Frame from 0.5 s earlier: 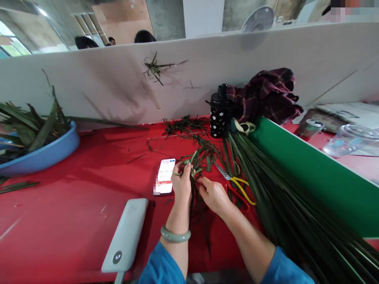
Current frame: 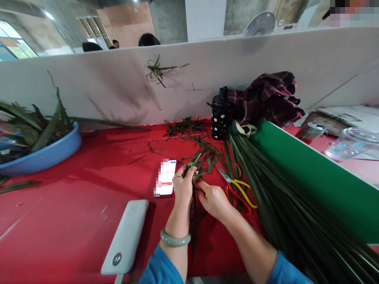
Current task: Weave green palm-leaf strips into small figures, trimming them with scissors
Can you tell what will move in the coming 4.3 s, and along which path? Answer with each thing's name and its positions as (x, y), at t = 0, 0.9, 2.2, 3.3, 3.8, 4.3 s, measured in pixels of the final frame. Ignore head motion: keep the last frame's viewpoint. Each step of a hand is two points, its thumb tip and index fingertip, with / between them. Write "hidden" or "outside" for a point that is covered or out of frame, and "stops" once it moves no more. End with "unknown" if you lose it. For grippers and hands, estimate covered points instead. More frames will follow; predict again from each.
woven palm-leaf figure with trailing strips: (193, 167) (188, 166) (190, 164) (198, 165) (205, 169) (209, 170)
left hand: (194, 166)/(193, 165) (189, 165)/(188, 164) (192, 166)/(187, 159) (200, 168)/(197, 163) (204, 169)/(204, 166) (210, 174)/(208, 178)
right hand: (201, 191)/(196, 190) (199, 196)/(194, 195) (201, 190)/(196, 190) (203, 179)/(201, 180) (207, 175)/(206, 175) (210, 174)/(209, 175)

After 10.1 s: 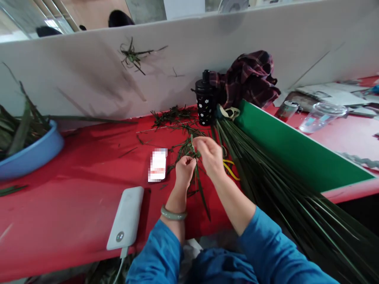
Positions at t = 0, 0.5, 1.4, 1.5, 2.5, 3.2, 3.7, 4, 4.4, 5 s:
left hand: (195, 159)/(195, 162) (194, 157)/(193, 158) (190, 155)/(191, 153) (193, 156)/(195, 154) (197, 158)/(196, 154) (196, 157)/(198, 156) (194, 158)/(197, 157) (198, 158)/(197, 155) (197, 159)/(197, 156) (194, 157)/(194, 156)
right hand: (197, 144)/(192, 144) (195, 153)/(194, 152) (201, 148)/(199, 152) (203, 147)/(201, 148) (198, 154)/(197, 156) (198, 154)/(197, 157) (197, 155)/(197, 156) (199, 153)/(199, 154) (199, 154)/(197, 154) (196, 156)/(195, 154)

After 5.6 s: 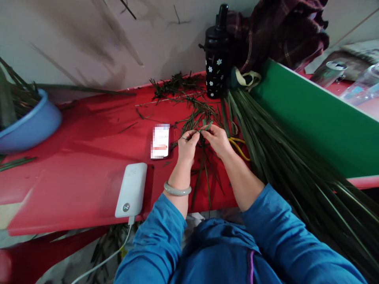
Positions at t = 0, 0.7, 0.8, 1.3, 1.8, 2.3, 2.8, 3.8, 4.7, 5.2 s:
left hand: (199, 133)/(198, 133) (195, 130)/(195, 130) (196, 129)/(198, 130) (197, 129)/(197, 131) (198, 127)/(201, 131) (201, 133)/(202, 130) (203, 134)/(206, 133) (202, 133)/(201, 134) stops
right hand: (201, 132)/(200, 130) (210, 122)/(205, 124) (203, 126)/(201, 125) (205, 126)/(205, 128) (204, 128)/(206, 128) (206, 127)/(204, 125) (204, 127)/(201, 122) (204, 132)/(198, 127) stops

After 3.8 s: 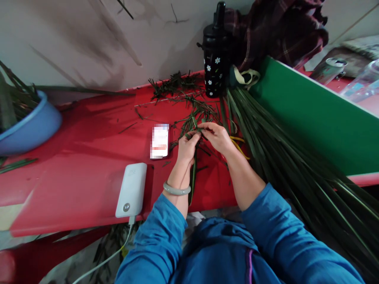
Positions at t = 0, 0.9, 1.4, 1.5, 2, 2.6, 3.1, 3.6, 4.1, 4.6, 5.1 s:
left hand: (201, 132)/(201, 134) (200, 132)/(201, 132) (200, 132)/(199, 131) (201, 133)/(200, 131) (203, 134)/(203, 131) (208, 137)/(207, 134) (208, 137)/(207, 134) (205, 135)/(205, 132) (210, 138)/(209, 136) stops
right hand: (203, 131)/(197, 127) (203, 131)/(198, 129) (203, 130)/(201, 129) (204, 129)/(202, 128) (203, 128)/(202, 126) (211, 122)/(210, 124) (220, 114)/(219, 117) (205, 124)/(210, 131) (226, 113)/(224, 118) (208, 124)/(205, 124) (239, 109)/(234, 109)

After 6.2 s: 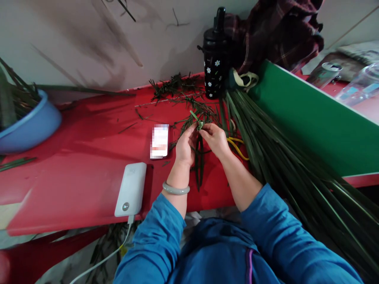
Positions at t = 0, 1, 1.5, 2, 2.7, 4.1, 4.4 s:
left hand: (193, 128)/(198, 123) (200, 135)/(202, 131) (194, 137)/(199, 130) (196, 136)/(196, 136) (191, 130)/(191, 130) (199, 132)/(199, 138) (198, 132)/(200, 134)

